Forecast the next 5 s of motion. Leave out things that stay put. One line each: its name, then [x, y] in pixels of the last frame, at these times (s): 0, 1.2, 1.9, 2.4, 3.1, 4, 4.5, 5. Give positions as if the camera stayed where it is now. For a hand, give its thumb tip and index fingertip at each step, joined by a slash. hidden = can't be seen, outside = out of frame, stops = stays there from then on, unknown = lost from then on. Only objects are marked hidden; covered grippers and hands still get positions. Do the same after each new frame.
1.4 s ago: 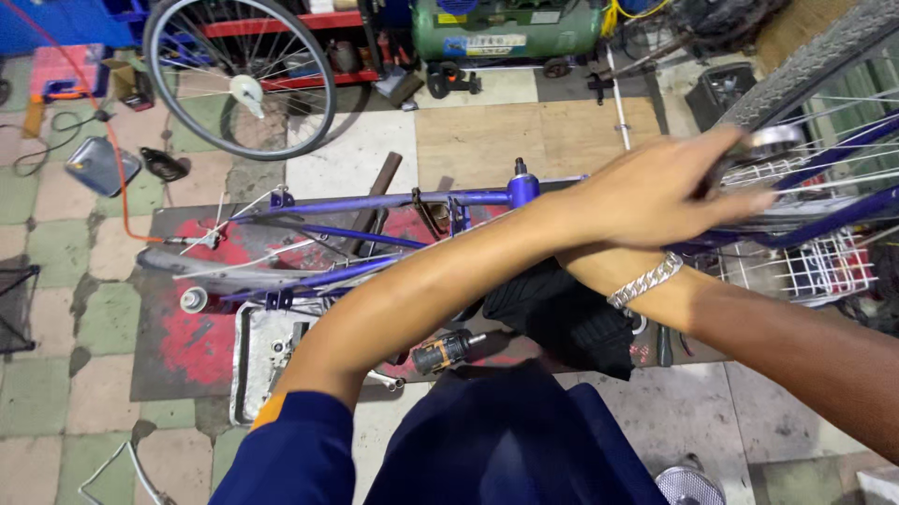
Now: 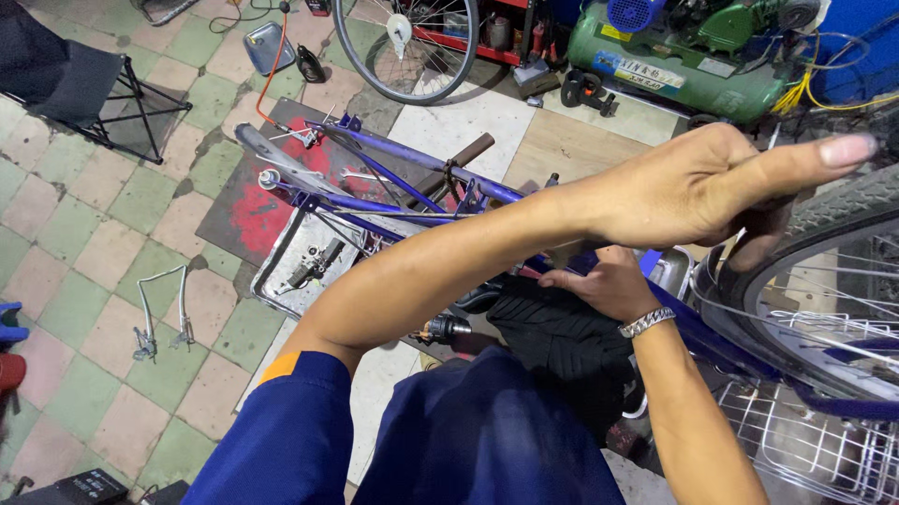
steel open-end wrench: hidden hidden [502, 199] [516, 217] [533, 238] [580, 255] [515, 223] [499, 219]
left hand: [782, 182]/[847, 149] [728, 190]/[655, 262] [489, 84]/[521, 146] [524, 207]/[495, 198] [490, 213]/[460, 210] [598, 215]/[593, 212] [482, 174]/[456, 160] [456, 186]/[456, 169]
right hand: [544, 286]/[561, 246] [538, 263]/[560, 235] [533, 259]/[579, 192] [533, 267]/[573, 205] [521, 269]/[583, 187] [550, 284]/[586, 208] [521, 275]/[579, 198] [522, 272]/[581, 191]

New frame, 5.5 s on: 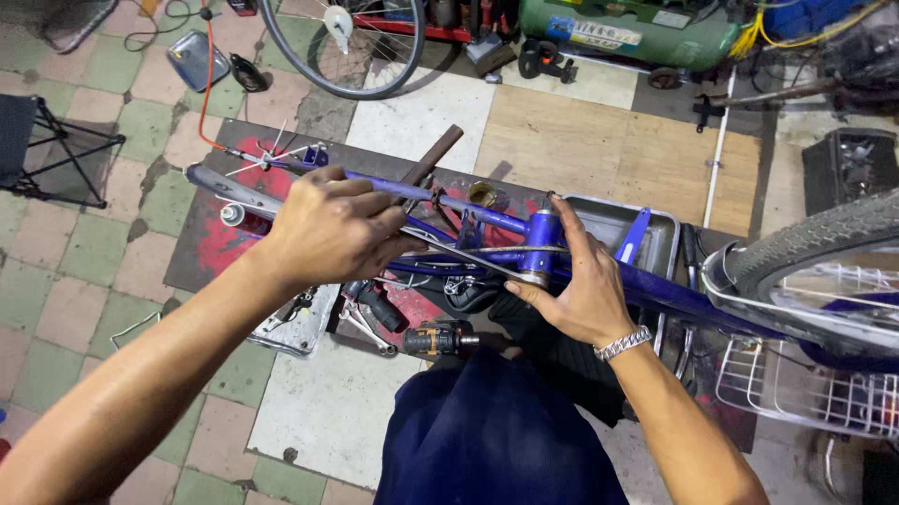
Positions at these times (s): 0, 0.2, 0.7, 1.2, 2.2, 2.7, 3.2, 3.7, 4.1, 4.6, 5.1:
steel open-end wrench: [466, 255] [463, 261] [470, 290] [453, 266] [492, 289] [601, 312] [606, 343] [603, 338] [542, 306] [545, 304] [549, 302]
left hand: [415, 246]/[393, 218] [405, 250]/[384, 233] [430, 297]/[406, 297] [402, 265]/[365, 255] [478, 299]/[474, 296] [656, 402]/[669, 399] [570, 285]/[528, 268] [563, 281]/[529, 268] [525, 287]/[519, 274] [538, 314]/[521, 276] [542, 319]/[521, 279]
right hand: [508, 289]/[559, 192] [505, 290]/[559, 189] [508, 299]/[564, 187] [504, 294]/[564, 188] [513, 289]/[556, 194] [589, 345]/[612, 313] [611, 357]/[608, 368] [608, 347]/[605, 348] [541, 304]/[532, 303] [507, 292]/[492, 289] [548, 295]/[547, 284]

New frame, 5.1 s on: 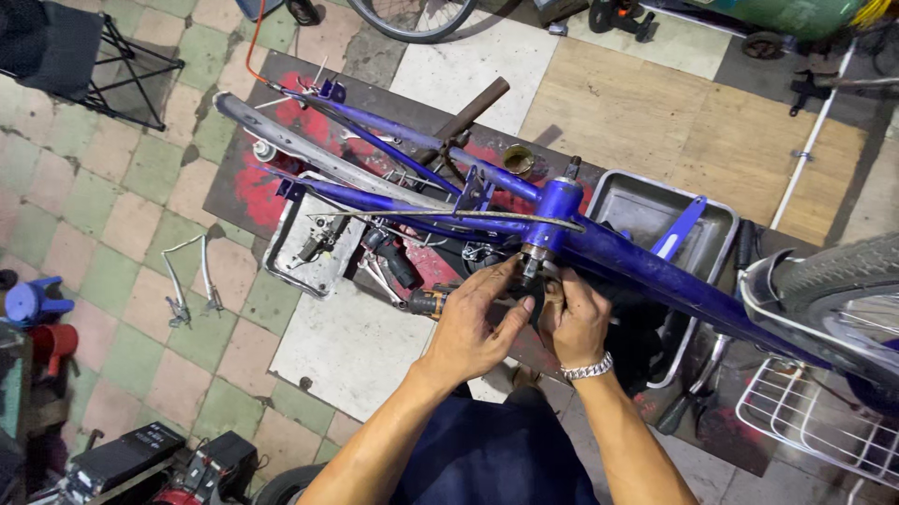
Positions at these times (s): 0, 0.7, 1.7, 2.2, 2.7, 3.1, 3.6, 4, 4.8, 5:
steel open-end wrench: [552, 286] hidden [539, 278] [542, 285] hidden hidden hidden hidden [571, 305] [656, 268]
left hand: [530, 305]/[517, 258] [514, 303]/[508, 244] [500, 299]/[501, 250] [494, 286]/[499, 244] [494, 272]/[495, 258] [495, 278]/[495, 265] [496, 281]/[505, 207] [505, 273]/[522, 183] [471, 296]/[460, 239] [535, 307]/[499, 257]
right hand: [552, 279]/[555, 267] [539, 279]/[527, 270] [535, 279]/[551, 272] [531, 280]/[526, 277] [515, 287]/[505, 283] [523, 281]/[526, 276] [521, 292]/[511, 276] [538, 283]/[534, 276] [573, 320]/[609, 310] [633, 269]/[655, 268]

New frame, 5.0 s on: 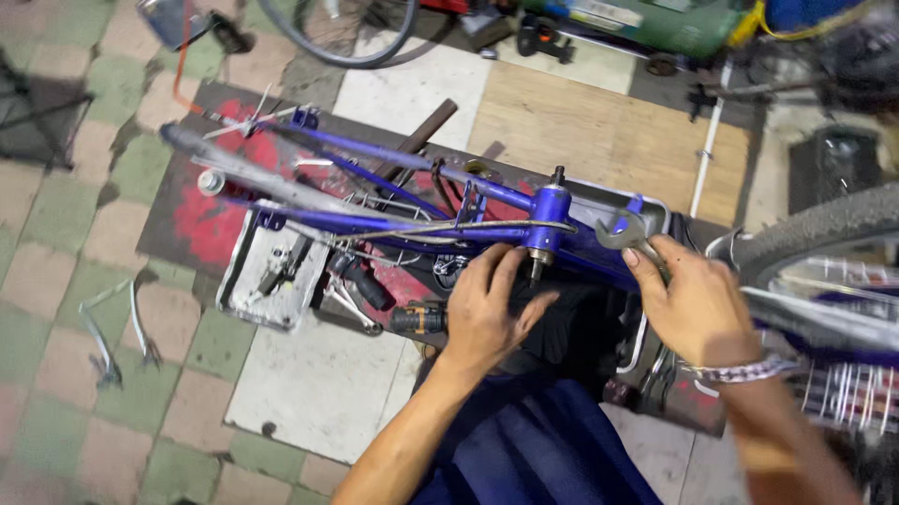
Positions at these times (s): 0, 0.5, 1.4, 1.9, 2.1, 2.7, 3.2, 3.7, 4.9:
steel open-end wrench: [646, 250] [624, 223] [624, 218] [627, 217] [626, 216] [626, 217] [629, 218] stops
metal bottom bracket spindle: [546, 224] [539, 217] [549, 217] [550, 218] [537, 214] [534, 212] [533, 219] [531, 216] [489, 326]
left hand: [552, 295]/[519, 252] [532, 252]/[518, 247] [562, 251]/[518, 242] [560, 254]/[516, 246] [524, 242]/[523, 249] [511, 250]/[529, 260] [513, 271]/[519, 268] [513, 259]/[525, 266] [468, 380]/[485, 378]
right hand: [629, 253]/[643, 251] [616, 223]/[616, 242] [614, 217]/[619, 232] [616, 217]/[618, 227] [614, 216]/[616, 228] [615, 217]/[614, 224] [618, 217]/[617, 224] [617, 214]/[616, 225] [621, 213]/[624, 230]

